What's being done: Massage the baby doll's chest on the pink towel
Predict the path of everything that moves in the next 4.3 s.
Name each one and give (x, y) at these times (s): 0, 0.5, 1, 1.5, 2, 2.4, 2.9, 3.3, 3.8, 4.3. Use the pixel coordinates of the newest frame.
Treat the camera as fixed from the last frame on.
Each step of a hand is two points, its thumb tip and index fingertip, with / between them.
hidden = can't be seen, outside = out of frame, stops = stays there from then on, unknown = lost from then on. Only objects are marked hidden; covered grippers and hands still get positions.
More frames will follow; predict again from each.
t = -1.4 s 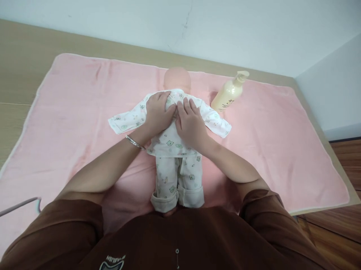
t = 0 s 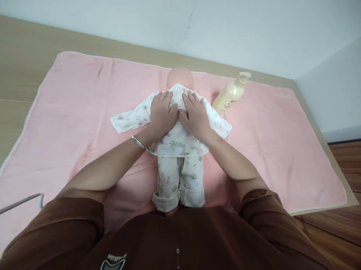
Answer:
baby doll in white patterned pajamas: (179, 136) (180, 136) (180, 136) (181, 136) (180, 136) (180, 136) (179, 136) (180, 137) (181, 137) (190, 137)
left hand: (176, 103)/(175, 94) (181, 112)/(178, 96) (181, 114)/(180, 98) (181, 116)/(177, 99) (174, 110)/(174, 95) (172, 104)/(174, 96) (170, 103)/(172, 96) (171, 104)/(174, 98) (174, 107)/(174, 96) (193, 76)/(201, 74)
right hand: (183, 111)/(182, 94) (189, 104)/(184, 92) (189, 104)/(188, 93) (190, 103)/(190, 93) (187, 108)/(186, 95) (188, 104)/(188, 88) (184, 109)/(180, 90) (182, 112)/(177, 95) (178, 109)/(179, 96) (208, 99)/(204, 83)

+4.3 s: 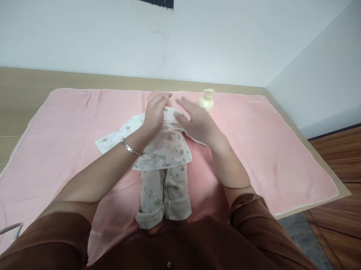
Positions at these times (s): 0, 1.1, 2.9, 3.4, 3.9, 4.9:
left hand: (164, 97)/(172, 94) (150, 123)/(147, 116) (76, 104)/(121, 61) (63, 102)/(118, 68) unknown
right hand: (176, 114)/(173, 101) (158, 107)/(151, 89) (103, 181)/(101, 128) (80, 230)/(74, 171) (127, 139)/(124, 114) (157, 128)/(156, 115)

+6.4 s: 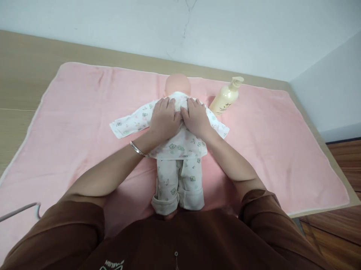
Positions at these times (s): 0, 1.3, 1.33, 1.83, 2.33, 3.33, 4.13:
right hand: (182, 108)/(186, 99) (179, 113)/(179, 102) (180, 112)/(181, 101) (181, 110)/(183, 96) (183, 114)/(180, 101) (182, 114)/(182, 101) (186, 107)/(186, 96)

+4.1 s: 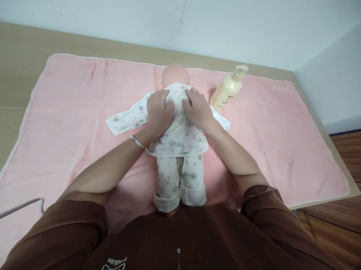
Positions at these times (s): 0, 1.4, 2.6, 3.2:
left hand: (171, 101)/(172, 94) (170, 94)/(174, 98) (224, 58)/(222, 68) (145, 56)/(174, 62)
right hand: (186, 100)/(186, 88) (177, 105)/(169, 90) (238, 76)/(229, 75) (232, 68)/(228, 78)

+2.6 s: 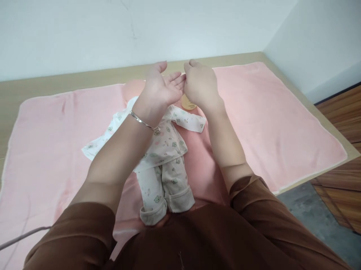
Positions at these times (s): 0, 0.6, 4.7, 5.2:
left hand: (166, 64)/(176, 72) (69, 90)/(111, 84) (82, 114)/(90, 81) (114, 115)/(125, 105)
right hand: (187, 76)/(182, 76) (179, 71)/(183, 80) (98, 155)/(83, 125) (145, 115)/(145, 100)

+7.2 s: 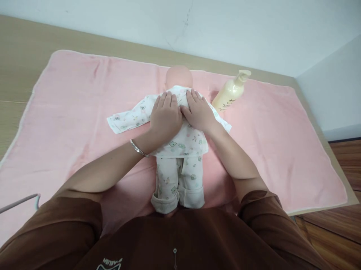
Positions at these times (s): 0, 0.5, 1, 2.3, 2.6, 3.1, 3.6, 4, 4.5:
left hand: (180, 108)/(175, 96) (184, 111)/(178, 95) (180, 110)/(176, 96) (172, 101)/(173, 94) (178, 108)/(178, 96) (178, 110)/(176, 96) (179, 110)/(175, 95) (176, 105)/(169, 92) (180, 108)/(173, 95)
right hand: (183, 108)/(187, 92) (188, 100)/(191, 91) (185, 105)/(188, 92) (178, 115)/(178, 100) (184, 105)/(184, 93) (185, 105)/(187, 92) (183, 104)/(186, 93) (181, 112)/(182, 99) (182, 107)/(184, 92)

